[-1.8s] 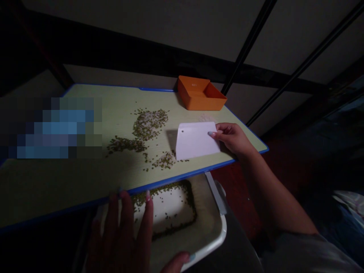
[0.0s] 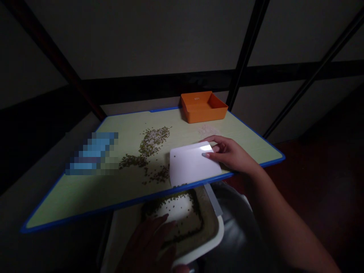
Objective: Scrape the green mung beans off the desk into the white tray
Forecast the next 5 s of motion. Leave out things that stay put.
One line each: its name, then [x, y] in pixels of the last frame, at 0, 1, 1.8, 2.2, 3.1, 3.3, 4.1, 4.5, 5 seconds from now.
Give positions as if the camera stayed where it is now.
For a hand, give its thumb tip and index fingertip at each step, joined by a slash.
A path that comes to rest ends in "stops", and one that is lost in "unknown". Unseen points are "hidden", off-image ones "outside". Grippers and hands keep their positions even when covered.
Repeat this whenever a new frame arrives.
white plastic scraper: [193, 164] [193, 163] [190, 168] [199, 143] [203, 143] [200, 147] [190, 164] stops
left hand: [176, 262]/[173, 247] [169, 232]/[153, 199] [170, 235]/[152, 201] [170, 235]/[152, 201] [171, 233]/[155, 199] [169, 237]/[150, 203] [172, 238]/[152, 205] stops
right hand: [203, 157]/[202, 148] [205, 156]/[198, 143] [201, 159]/[195, 144] [216, 144]/[217, 131] [217, 143]/[221, 130] [214, 145]/[217, 136] [201, 159]/[204, 152] stops

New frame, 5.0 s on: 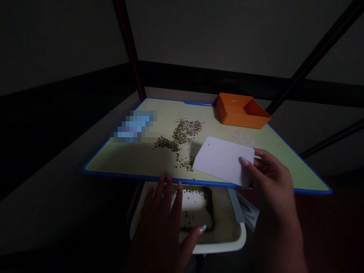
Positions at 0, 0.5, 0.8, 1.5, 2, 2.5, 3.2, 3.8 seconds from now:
white plastic scraper: [225, 161] [226, 162] [223, 161] [225, 162] [220, 160] [218, 160] [215, 162] [216, 162]
left hand: [194, 222]/[183, 187] [193, 221]/[183, 188] [191, 220]/[183, 188] [191, 220]/[184, 187] [191, 220]/[183, 188] [193, 221]/[180, 184] [193, 220]/[177, 182] [194, 221]/[175, 182]
right hand: [241, 159]/[245, 153] [241, 161]/[243, 156] [239, 160]/[241, 156] [242, 160]/[243, 155] [237, 159]/[237, 155] [235, 158]/[235, 155] [231, 161]/[232, 154] [232, 160]/[234, 155]

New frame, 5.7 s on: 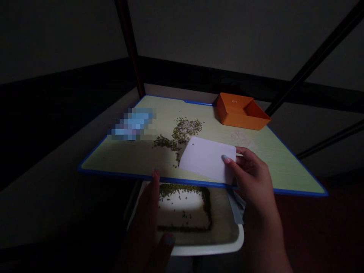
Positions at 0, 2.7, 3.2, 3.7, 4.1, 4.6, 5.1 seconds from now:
white plastic scraper: [208, 159] [231, 154] [230, 154] [237, 156] [244, 155] [228, 143] [227, 145]
green mung beans: [177, 158] [190, 159] stops
right hand: [224, 158]/[225, 154] [246, 154]/[250, 156] [247, 155]/[250, 156] [253, 156]/[257, 157] [261, 154]/[266, 157] [246, 143]/[244, 141] [246, 144]/[243, 142]

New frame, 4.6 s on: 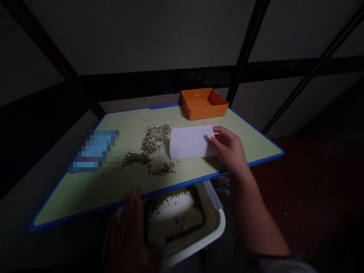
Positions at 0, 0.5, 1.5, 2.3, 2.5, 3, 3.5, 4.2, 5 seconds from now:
white plastic scraper: [192, 142] [193, 143] [194, 152] [195, 159] [194, 160] [191, 161] [192, 162] [198, 160] [194, 162]
left hand: [152, 235]/[137, 202] [144, 234]/[134, 202] [149, 233]/[138, 201] [149, 236]/[139, 202] [150, 236]/[137, 201] [149, 236]/[137, 202] [149, 236]/[138, 202] stops
right hand: [206, 137]/[205, 135] [208, 137]/[206, 135] [209, 143]/[208, 141] [203, 149]/[208, 152] [203, 149]/[207, 152] [204, 152]/[205, 153] [201, 152]/[206, 154] [207, 151]/[212, 153] [203, 153]/[207, 154]

